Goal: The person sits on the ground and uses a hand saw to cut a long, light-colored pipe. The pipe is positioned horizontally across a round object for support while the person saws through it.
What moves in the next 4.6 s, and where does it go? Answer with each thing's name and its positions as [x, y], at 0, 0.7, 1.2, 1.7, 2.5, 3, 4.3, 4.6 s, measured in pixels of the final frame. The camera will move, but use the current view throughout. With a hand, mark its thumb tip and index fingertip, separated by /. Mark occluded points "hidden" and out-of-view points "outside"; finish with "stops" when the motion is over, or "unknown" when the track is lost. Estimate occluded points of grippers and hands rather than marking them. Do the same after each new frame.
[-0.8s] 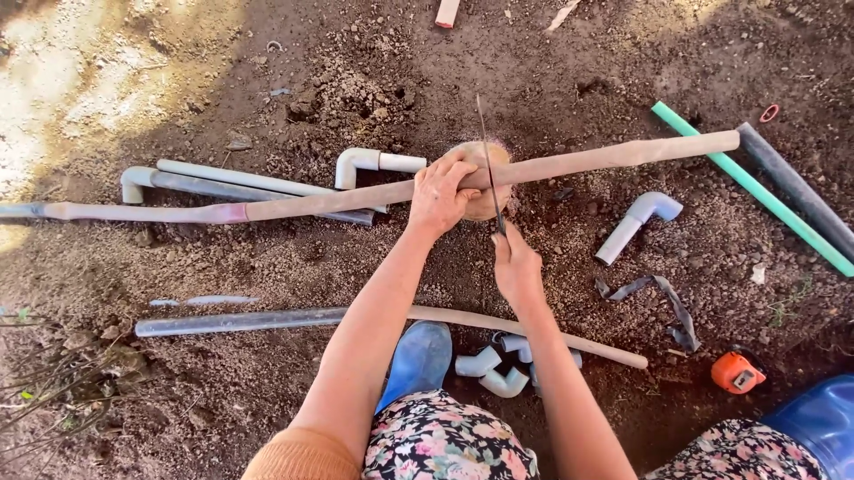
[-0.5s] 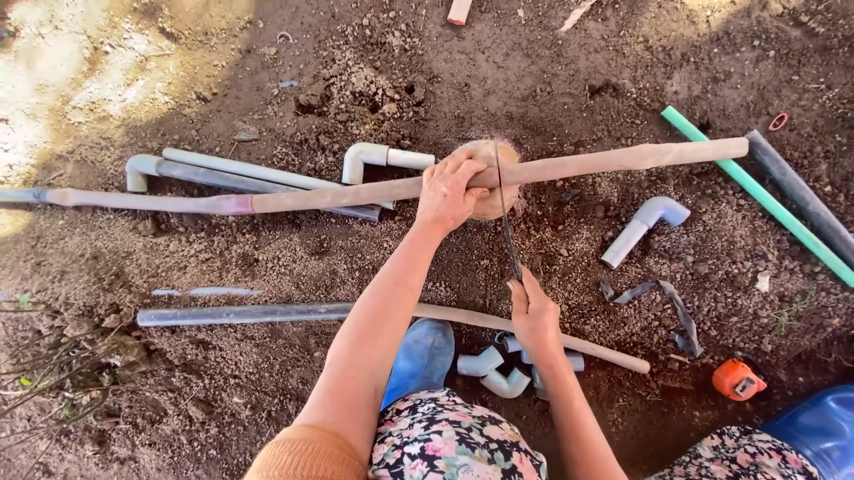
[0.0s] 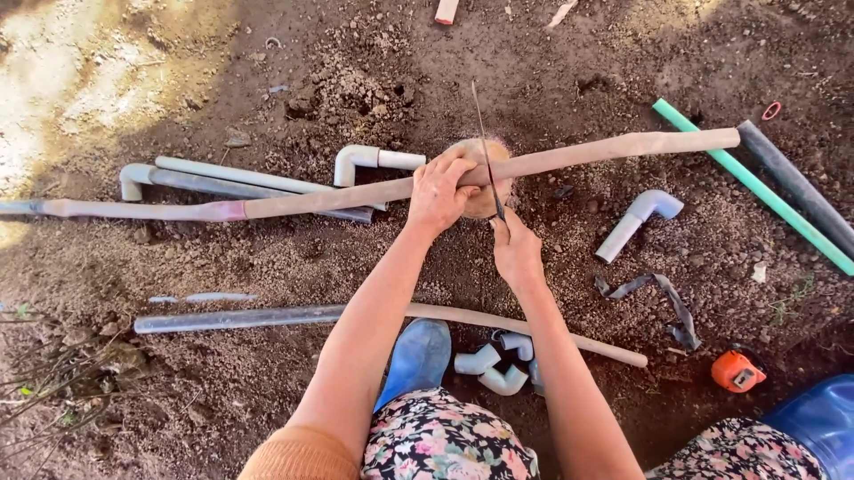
hand saw: [490, 171] [493, 194] [494, 209] [490, 172] [490, 173] [497, 220] [499, 230] [494, 193]
right hand: [501, 219]/[501, 208] [504, 244]/[506, 233] [502, 265]/[507, 250] [496, 220]/[499, 207] [499, 232]/[501, 221] [502, 278]/[509, 263] [514, 288]/[516, 269] [505, 246]/[508, 227]

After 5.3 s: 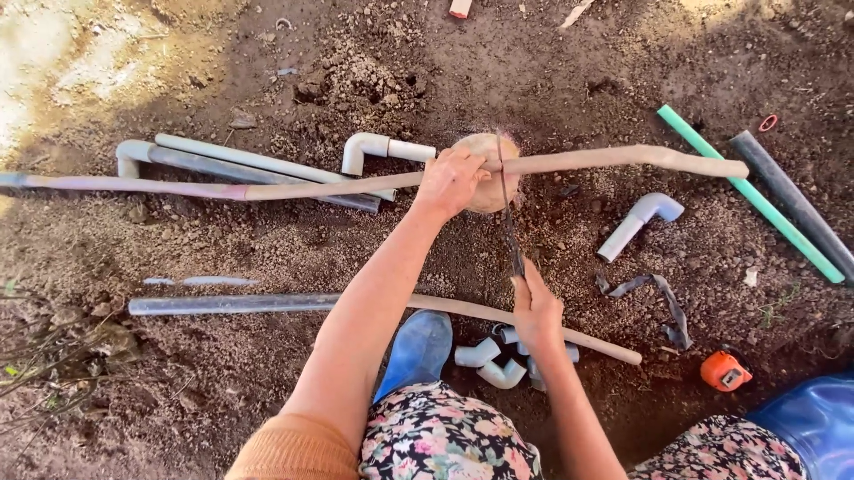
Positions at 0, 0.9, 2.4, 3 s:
hand saw: [508, 221] [507, 219] [496, 156] [660, 236]
left hand: [492, 173]/[483, 164] [489, 172]/[481, 165] [490, 178]/[482, 166] [484, 191]/[487, 162]
right hand: [515, 279]/[522, 259] [514, 275]/[521, 255] [500, 199]/[502, 184] [639, 290]/[670, 274]

